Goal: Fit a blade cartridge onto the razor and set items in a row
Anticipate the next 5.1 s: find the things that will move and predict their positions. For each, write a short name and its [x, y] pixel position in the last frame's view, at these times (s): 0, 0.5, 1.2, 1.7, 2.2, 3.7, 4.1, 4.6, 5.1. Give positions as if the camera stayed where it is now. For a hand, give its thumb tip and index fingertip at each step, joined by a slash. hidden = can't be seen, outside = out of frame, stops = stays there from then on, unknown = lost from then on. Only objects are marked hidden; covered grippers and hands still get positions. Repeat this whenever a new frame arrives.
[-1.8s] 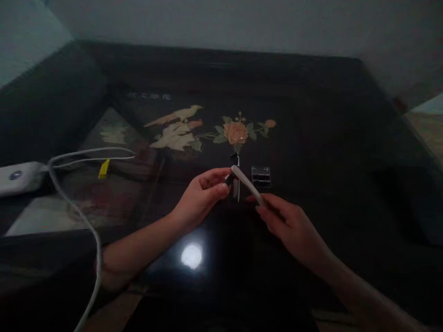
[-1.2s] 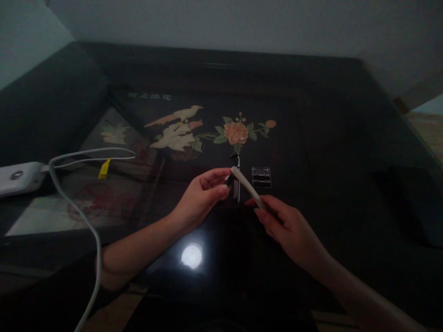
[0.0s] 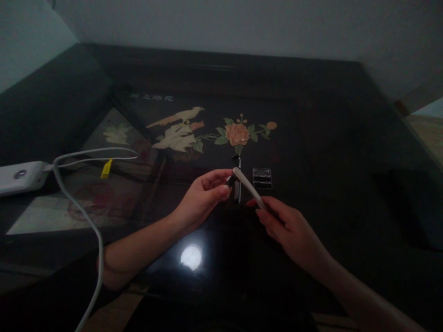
white toothbrush with dark bristles: [258, 196] [252, 201] [254, 200] [251, 202] [249, 204] [253, 200] [249, 204] [257, 198] [257, 197]
right hand: [255, 210]/[245, 207] [252, 214]/[241, 212] [253, 213]/[243, 211] [251, 218]/[239, 215] [249, 220]/[238, 218] [252, 213]/[241, 211] [248, 220]/[237, 217] [254, 210]/[244, 207] [254, 209]/[244, 206]

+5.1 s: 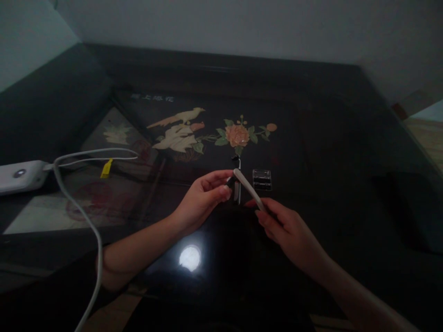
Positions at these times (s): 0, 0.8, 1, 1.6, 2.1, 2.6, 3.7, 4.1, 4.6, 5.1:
white toothbrush with dark bristles: [257, 198] [257, 198] [254, 201] [256, 199] [252, 203] [249, 208] [257, 199] [293, 172] [305, 176] [303, 180]
right hand: [254, 211]/[244, 208] [255, 210]/[244, 208] [252, 215]/[242, 211] [253, 211]/[245, 210] [250, 217]/[241, 218] [247, 224]/[238, 221] [254, 209]/[246, 202] [292, 181]/[279, 176] [307, 178]/[298, 165] [306, 182]/[296, 166]

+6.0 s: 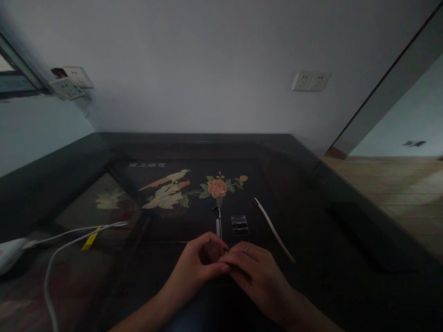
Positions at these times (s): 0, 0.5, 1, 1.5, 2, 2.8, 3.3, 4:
dark razor blade cartridge: [224, 243] [233, 249] [231, 252] [236, 234] [239, 220] [239, 220] hidden hidden
left hand: [233, 269]/[226, 252] [227, 249]/[225, 251] [223, 254]/[226, 256] [226, 247]/[235, 242] [235, 257]/[248, 249] [236, 257]/[246, 248] [238, 258]/[246, 248] [234, 257]/[246, 248]
right hand: [223, 267]/[215, 265] [231, 252]/[227, 249] [232, 252]/[230, 255] [249, 213]/[250, 216] [239, 215]/[239, 217] [246, 217]/[241, 218] [244, 224]/[240, 224] [243, 225]/[240, 225]

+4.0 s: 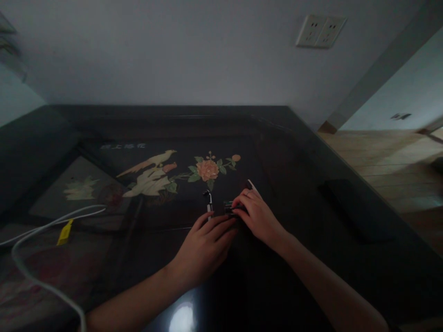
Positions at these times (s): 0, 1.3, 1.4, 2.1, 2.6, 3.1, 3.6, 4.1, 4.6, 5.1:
dark razor blade cartridge with green strip: hidden [233, 207] [233, 209] [233, 228] [224, 219] [224, 220] [226, 218] [228, 235] [230, 231] [241, 216]
left hand: [227, 242]/[239, 233] [231, 245]/[243, 242] [233, 237]/[241, 237] [234, 237]/[237, 230] [221, 226]/[218, 207] [223, 228]/[221, 210] [218, 211]/[225, 213] [229, 238]/[234, 234] [227, 232]/[236, 226] [219, 213]/[215, 219]
right hand: [236, 208]/[233, 209] [235, 205]/[238, 207] [235, 207]/[238, 209] [230, 226]/[234, 223] [226, 221]/[227, 224] [225, 221]/[227, 226] [228, 220]/[230, 224] [228, 235]/[227, 231] [234, 228]/[228, 225] [239, 217]/[235, 212]

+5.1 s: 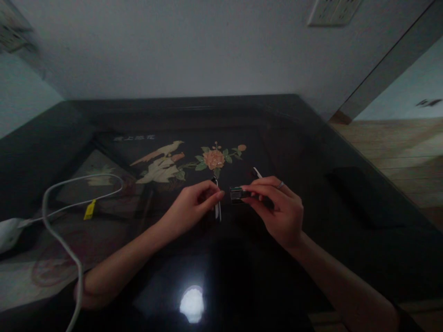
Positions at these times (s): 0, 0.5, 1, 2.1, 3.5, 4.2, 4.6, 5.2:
silver and gray razor handle: [218, 200] [219, 199] [217, 203] [226, 216] stops
dark razor blade cartridge with green strip: [246, 195] [246, 186] [249, 183] [250, 198] stops
left hand: [225, 194]/[221, 201] [223, 198]/[214, 201] [224, 203]/[218, 205] [222, 225]/[226, 211] stops
right hand: [243, 196]/[240, 191] [245, 190]/[242, 184] [247, 187]/[246, 181] [252, 199]/[247, 193] [252, 201]/[247, 199] [252, 199]/[245, 198] stops

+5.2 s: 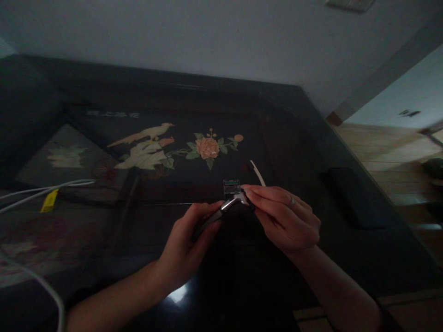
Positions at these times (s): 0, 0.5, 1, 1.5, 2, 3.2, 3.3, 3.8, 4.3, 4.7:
silver and gray razor handle: [219, 212] [219, 212] [219, 212] [219, 214] [212, 205] [215, 205] [215, 203] [215, 204] [214, 200] [207, 198]
dark razor blade cartridge with green strip: [248, 199] [247, 199] [247, 199] [249, 201] [243, 195] [243, 193] [243, 192] [243, 191] [237, 182] [214, 166]
left hand: [216, 222]/[223, 207] [215, 223]/[223, 209] [215, 222]/[225, 208] [213, 223]/[221, 209] [206, 213]/[211, 200] [215, 211]/[224, 201] [215, 210]/[224, 200] [217, 209]/[226, 200] [220, 207]/[219, 197] [212, 192]/[217, 196]
right hand: [252, 199]/[242, 197] [250, 200]/[243, 199] [250, 200]/[242, 197] [251, 203]/[243, 197] [237, 220]/[236, 189] [243, 209]/[241, 189] [243, 207]/[243, 188] [240, 204]/[241, 186] [239, 197]/[240, 177] [235, 188]/[232, 182]

